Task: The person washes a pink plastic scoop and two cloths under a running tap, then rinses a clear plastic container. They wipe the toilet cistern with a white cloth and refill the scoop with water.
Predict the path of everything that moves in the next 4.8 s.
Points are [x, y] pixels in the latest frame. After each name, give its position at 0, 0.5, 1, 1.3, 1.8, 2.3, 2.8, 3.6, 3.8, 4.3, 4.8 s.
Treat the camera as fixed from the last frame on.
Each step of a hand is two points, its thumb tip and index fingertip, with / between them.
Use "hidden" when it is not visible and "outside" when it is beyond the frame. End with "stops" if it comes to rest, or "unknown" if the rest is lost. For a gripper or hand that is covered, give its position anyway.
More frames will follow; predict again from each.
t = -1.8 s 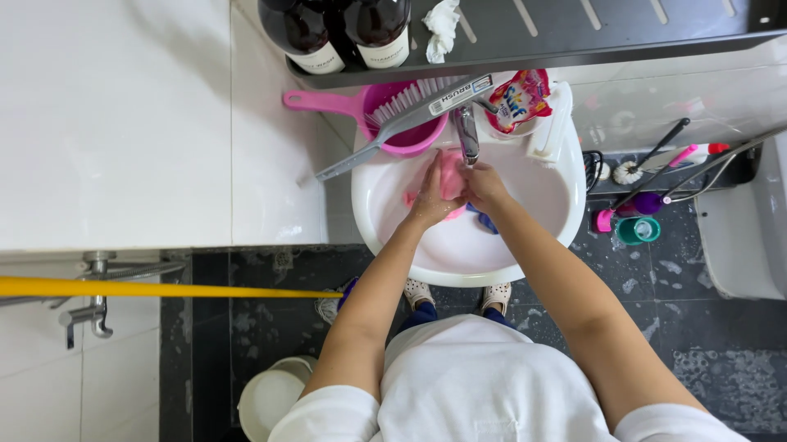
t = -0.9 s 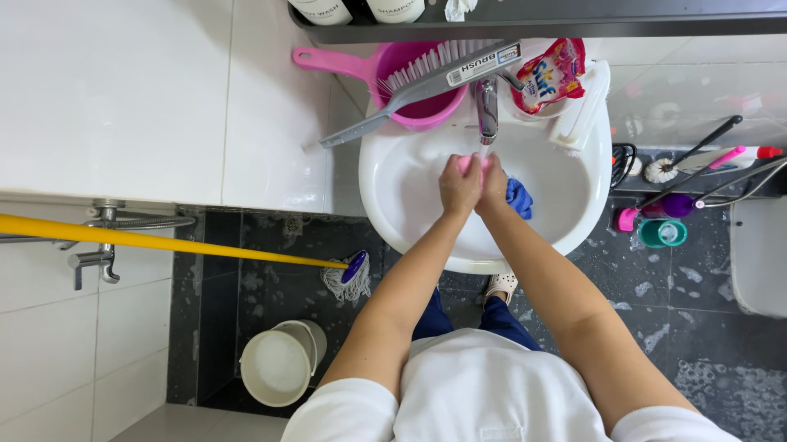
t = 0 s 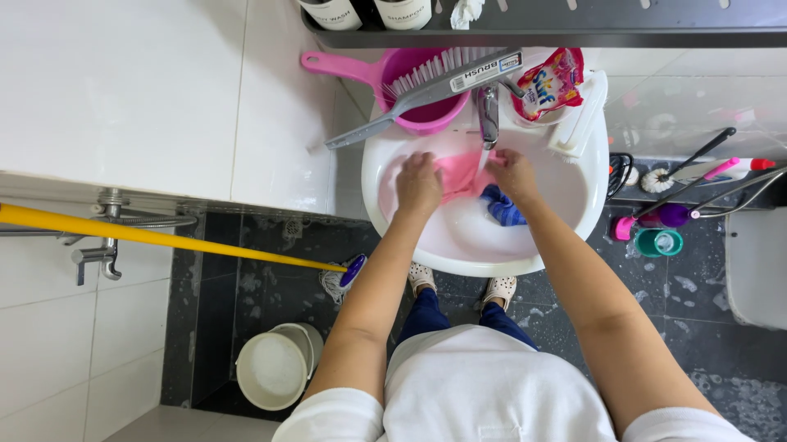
pink cloth: [460, 173] [429, 206] [475, 172] [488, 163] [501, 173] [506, 167] [504, 167] [503, 163] [496, 168] [484, 203] [421, 224]
left hand: [440, 172]/[432, 159] [449, 138]/[460, 156] [461, 177]/[458, 152] [473, 186]/[462, 163] [475, 177]/[484, 164] [493, 160]/[490, 150] [476, 147]/[480, 143] [464, 133]/[484, 151] [473, 130]/[484, 144] [481, 143]/[460, 142] [425, 144]/[399, 140]
right hand: [488, 164]/[493, 156] [460, 196]/[457, 199] [475, 154]/[473, 150] [520, 150]/[507, 144] [511, 153]/[495, 158] [506, 151]/[482, 155] [501, 152]/[496, 149] [506, 146]/[492, 153] [488, 152]/[487, 153] [492, 135]/[481, 143] [442, 143]/[457, 138]

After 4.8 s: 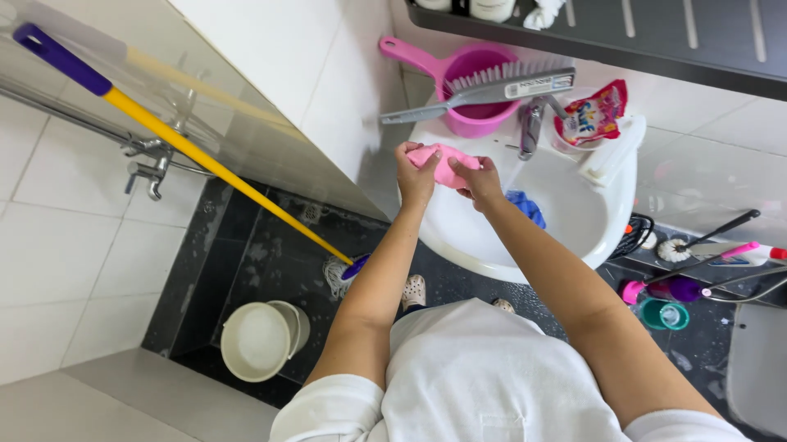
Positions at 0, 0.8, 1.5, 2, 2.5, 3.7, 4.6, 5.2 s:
pink cloth: [444, 165] [427, 152] [460, 152] stops
blue striped cloth: [525, 209] [524, 208] [509, 224] [522, 212] [524, 196] [531, 188] [509, 194] [452, 183]
chrome tap lever: [556, 107] [556, 107] [556, 107] [556, 107] [566, 118] [559, 124] stops
left hand: [439, 153]/[416, 145] [462, 176]/[464, 164] [518, 182]/[528, 193] [517, 206]/[514, 197] [523, 187]/[519, 179] [543, 192]/[530, 178] [511, 185]/[498, 189] [452, 193]/[437, 166]
right hand: [452, 159]/[466, 160] [513, 221]/[527, 198] [514, 212]/[518, 213] [536, 187]/[539, 189] [558, 140]/[554, 144] [533, 189]/[517, 188] [529, 172]/[510, 185] [461, 196]/[476, 179]

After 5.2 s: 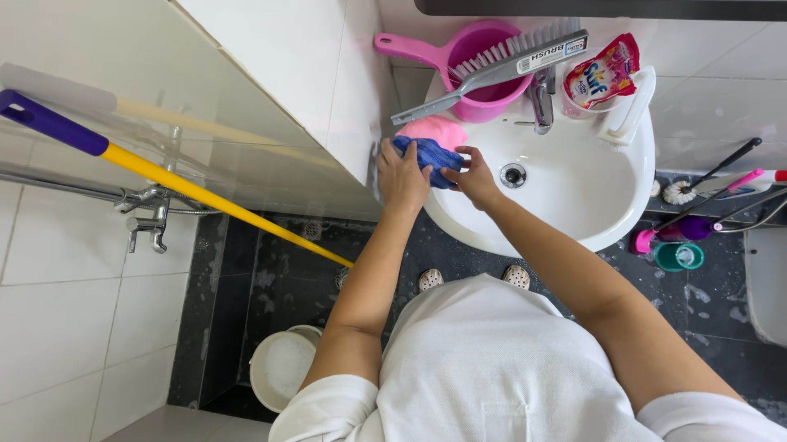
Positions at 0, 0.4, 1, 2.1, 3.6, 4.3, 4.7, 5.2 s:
blue striped cloth: [430, 160] [407, 158] [542, 113] stops
white scrub brush: [628, 107] [628, 107] [632, 122] [631, 204] [656, 104] stops
Surf detergent packet: [601, 72] [601, 72] [601, 72] [601, 72] [699, 18] [663, 21] [750, 34] [750, 34]
clear plastic container: [587, 102] [587, 102] [587, 102] [587, 102] [588, 63] [564, 155] [531, 148] [557, 166]
chrome tap lever: [540, 95] [540, 95] [540, 95] [540, 95] [540, 95] [540, 95] [540, 95] [648, 39]
left hand: [432, 171]/[413, 143] [454, 163]/[449, 149] [552, 182]/[551, 179] [544, 171]/[540, 163] [558, 110]/[557, 107] [536, 171]/[533, 171] [498, 178]/[503, 176] [540, 169]/[539, 163]
right hand: [442, 171]/[456, 150] [478, 162]/[485, 154] [578, 131]/[579, 130] [591, 116]/[585, 116] [668, 41]/[675, 40] [629, 53]/[639, 52] [567, 91]/[574, 93] [585, 79]/[582, 76]

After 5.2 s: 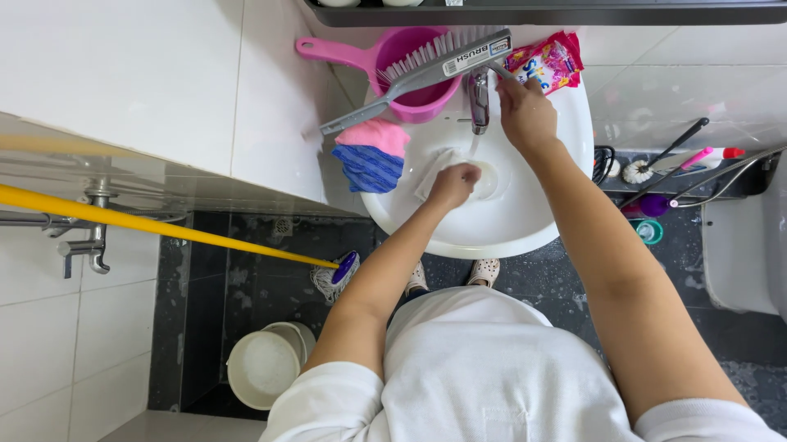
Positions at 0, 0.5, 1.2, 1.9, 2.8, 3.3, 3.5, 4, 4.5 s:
white scrub brush: [433, 174] [433, 174] [455, 148] [458, 152] [446, 175] [448, 182] [452, 190] [453, 185] [453, 180]
clear plastic container: [477, 180] [484, 175] [485, 166] [487, 173] [484, 173] [482, 166] [489, 181] [475, 187] [481, 177]
chrome tap lever: [503, 72] [530, 73] stops
left hand: [478, 178]/[478, 172] [497, 145]/[507, 150] [460, 172]/[455, 154] [457, 170]/[456, 151] [482, 170]/[480, 164] [464, 154]/[467, 145] [477, 154]/[479, 154] [466, 169]/[466, 160] [440, 184]/[428, 170]
right hand: [500, 93]/[499, 90] [484, 168]/[486, 169] [469, 145]/[486, 154] [508, 143]/[506, 144] [496, 151]/[486, 154] [466, 177]/[479, 151] [506, 165]/[508, 147] [477, 177]/[485, 166] [475, 160]/[475, 152]

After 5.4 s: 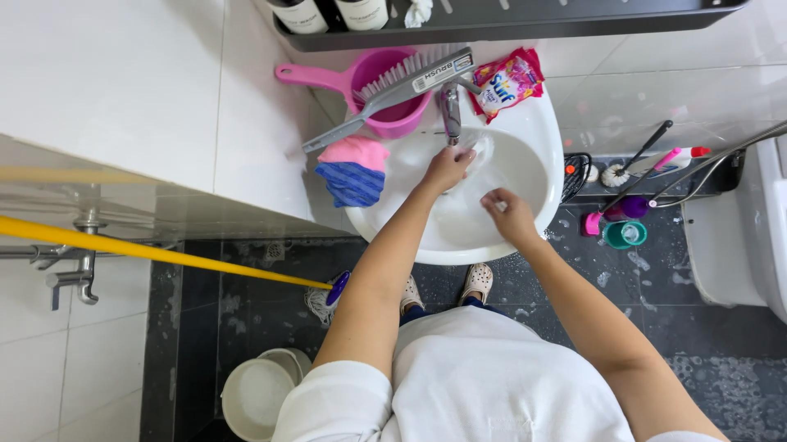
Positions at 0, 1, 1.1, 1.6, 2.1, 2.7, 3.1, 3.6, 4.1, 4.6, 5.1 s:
white scrub brush: [467, 162] [418, 220] stops
chrome tap lever: [469, 86] [469, 86] [469, 86] [469, 86] [468, 86] [487, 73] stops
left hand: [471, 155]/[467, 156] [465, 168]/[467, 159] [465, 167]/[469, 159] [469, 157]/[471, 160] [454, 143]/[456, 129] [462, 151]/[464, 142] [457, 142]/[468, 144] [449, 143]/[462, 134] [454, 105]/[461, 100] [453, 132]/[457, 122] [454, 136]/[465, 125]
right hand: [482, 202]/[486, 200] [462, 201]/[458, 191] [467, 181]/[465, 178] [478, 164]/[477, 162] [490, 113]/[481, 84] [501, 131]/[502, 104] [481, 143]/[468, 148] [488, 139]/[475, 140] [496, 105]/[485, 102] [501, 127]/[486, 121] [496, 129]/[478, 122]

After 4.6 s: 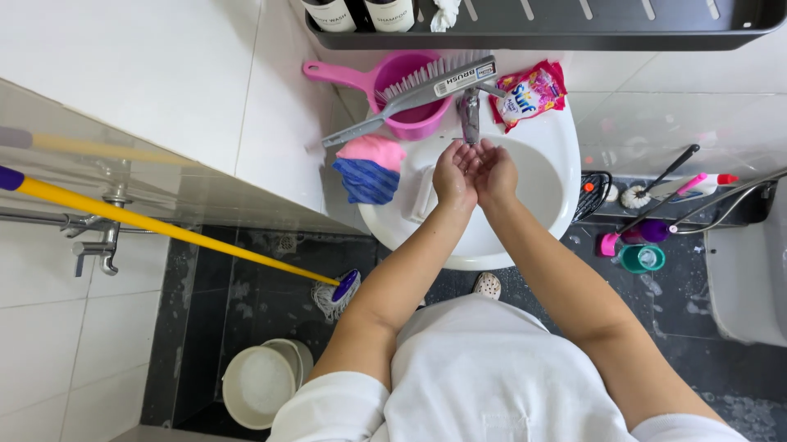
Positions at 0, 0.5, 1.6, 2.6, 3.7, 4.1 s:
white scrub brush: [423, 196] [423, 196] [423, 196] [415, 197] [409, 203] [399, 205]
clear plastic container: [468, 206] [468, 206] [468, 206] [456, 205] [451, 196] [440, 215]
chrome tap lever: [492, 90] [492, 90] [482, 97] [422, 144] stops
left hand: [455, 147]/[459, 138] [455, 151]/[467, 141] [451, 157]/[454, 144] [419, 204]/[413, 195] [421, 210]/[410, 187] [429, 222]/[436, 212]
right hand: [502, 145]/[487, 138] [496, 146]/[479, 138] [495, 106]/[499, 97] [470, 215]/[481, 192] [478, 211]/[488, 188] [471, 160]/[464, 145]

